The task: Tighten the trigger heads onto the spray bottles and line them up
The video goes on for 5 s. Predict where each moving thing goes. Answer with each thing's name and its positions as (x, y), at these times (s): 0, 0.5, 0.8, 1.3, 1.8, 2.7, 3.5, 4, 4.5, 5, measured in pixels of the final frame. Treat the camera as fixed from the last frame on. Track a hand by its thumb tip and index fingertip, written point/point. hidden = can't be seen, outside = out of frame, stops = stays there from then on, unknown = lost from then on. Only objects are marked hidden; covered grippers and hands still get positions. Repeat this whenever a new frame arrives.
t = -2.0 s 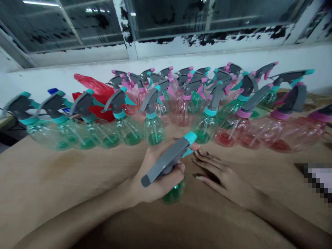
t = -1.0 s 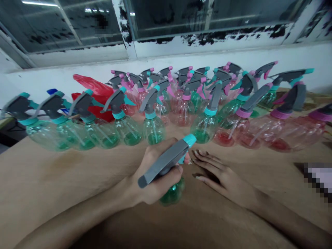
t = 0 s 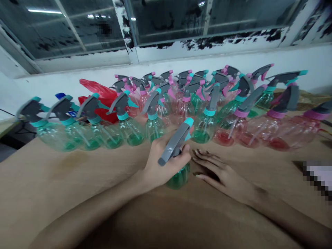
green spray bottle with grey and teal trigger: (177, 158) (183, 141) (182, 140) (181, 131) (178, 125) (179, 120) stops
green spray bottle with grey and teal trigger: (206, 120) (206, 120) (206, 120) (206, 120) (206, 120) (206, 118) (204, 169) (187, 174) (188, 166) (189, 156)
left hand: (186, 147)/(184, 152) (200, 127)/(195, 120) (201, 133)/(191, 114) (167, 172)/(171, 152) (175, 174)/(176, 156) (186, 165)/(193, 153) (222, 163)/(210, 131) (201, 160)/(211, 147) unknown
right hand: (201, 177)/(193, 158) (185, 164)/(195, 139) (176, 156)/(187, 134) (176, 140)/(186, 123) (172, 131)/(184, 118) (199, 126)/(212, 109) (186, 187)/(200, 160) (186, 209)/(188, 158) (207, 184)/(198, 161) (208, 181)/(199, 162)

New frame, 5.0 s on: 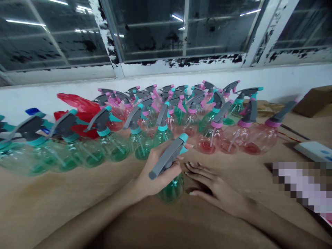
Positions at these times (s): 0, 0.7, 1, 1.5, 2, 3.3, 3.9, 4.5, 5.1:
left hand: (178, 164)/(190, 148) (178, 163)/(190, 157) (177, 163)/(186, 161) (177, 164)/(191, 150) (179, 163)/(192, 151) (179, 163)/(192, 150) (178, 165)/(183, 166) (177, 164)/(187, 159) (177, 164)/(189, 156)

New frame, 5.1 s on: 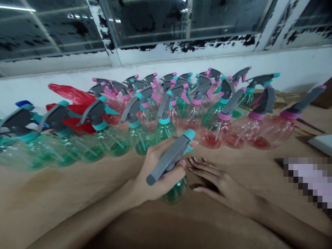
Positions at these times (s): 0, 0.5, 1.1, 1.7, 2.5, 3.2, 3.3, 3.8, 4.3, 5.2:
left hand: (181, 161)/(195, 153) (181, 162)/(196, 151) (181, 161)/(189, 161) (182, 164)/(188, 164) (181, 162)/(187, 160) (182, 161)/(188, 159) (181, 161)/(189, 158) (181, 160)/(187, 158) (181, 160)/(188, 160) (179, 166)/(184, 166)

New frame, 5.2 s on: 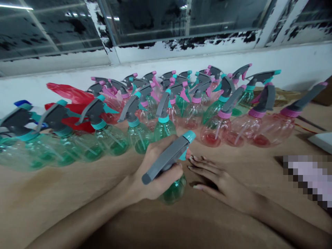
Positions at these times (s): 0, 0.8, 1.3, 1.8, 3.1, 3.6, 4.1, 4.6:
green spray bottle with grey and teal trigger: (171, 173) (171, 172) (171, 172) (171, 172) (171, 171) (171, 171) (172, 170) (190, 160)
left hand: (178, 164)/(183, 164) (176, 165)/(196, 146) (185, 165)/(201, 141) (190, 172)/(200, 146) (189, 159)/(194, 146) (186, 158)/(194, 142) (184, 156)/(191, 142) (204, 148)/(203, 131)
right hand: (198, 187)/(189, 168) (199, 188)/(189, 166) (199, 187)/(189, 166) (198, 187)/(188, 166) (199, 188)/(189, 166) (199, 187)/(189, 166) (198, 187)/(188, 167) (193, 194)/(193, 152)

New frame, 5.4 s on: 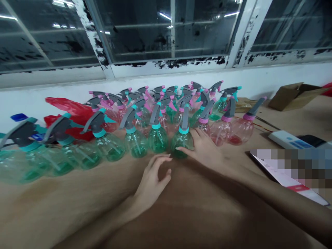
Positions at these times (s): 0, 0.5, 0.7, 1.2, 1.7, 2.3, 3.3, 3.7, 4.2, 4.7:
green spray bottle with grey and teal trigger: (183, 138) (180, 131) stops
pink spray bottle with grey and pink trigger: (203, 124) (203, 124) (203, 124) (203, 124) (201, 127) (206, 134) (192, 184) (178, 177) (180, 171) (177, 169)
left hand: (168, 170)/(172, 162) (182, 194)/(182, 171) (184, 193)/(183, 170) (182, 191)/(183, 169) (182, 191)/(183, 169) (185, 193)/(184, 169) (204, 194)/(190, 144) (195, 166)/(195, 150) (183, 164)/(193, 152) (183, 164)/(190, 162)
right hand: (179, 147)/(185, 132) (175, 139)/(182, 122) (179, 141)/(185, 121) (213, 137)/(215, 129) (196, 130)/(209, 117) (199, 141)/(211, 130) (184, 214)/(189, 167) (169, 212)/(173, 172) (197, 188)/(189, 161) (191, 184)/(183, 166)

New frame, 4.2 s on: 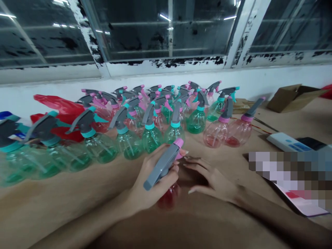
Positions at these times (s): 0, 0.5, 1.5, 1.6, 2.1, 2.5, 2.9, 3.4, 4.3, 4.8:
pink spray bottle with grey and pink trigger: (167, 178) (164, 175) (163, 171) (163, 171) (162, 172) (163, 172) (162, 171) (162, 171) stops
left hand: (175, 168)/(186, 156) (175, 168)/(182, 167) (173, 166)/(184, 156) (173, 166)/(184, 154) (172, 167)/(182, 157) (173, 165)/(183, 156) (173, 166)/(182, 161) (171, 167)/(180, 162) unknown
right hand: (191, 194)/(184, 164) (185, 189)/(177, 169) (188, 188)/(179, 169) stops

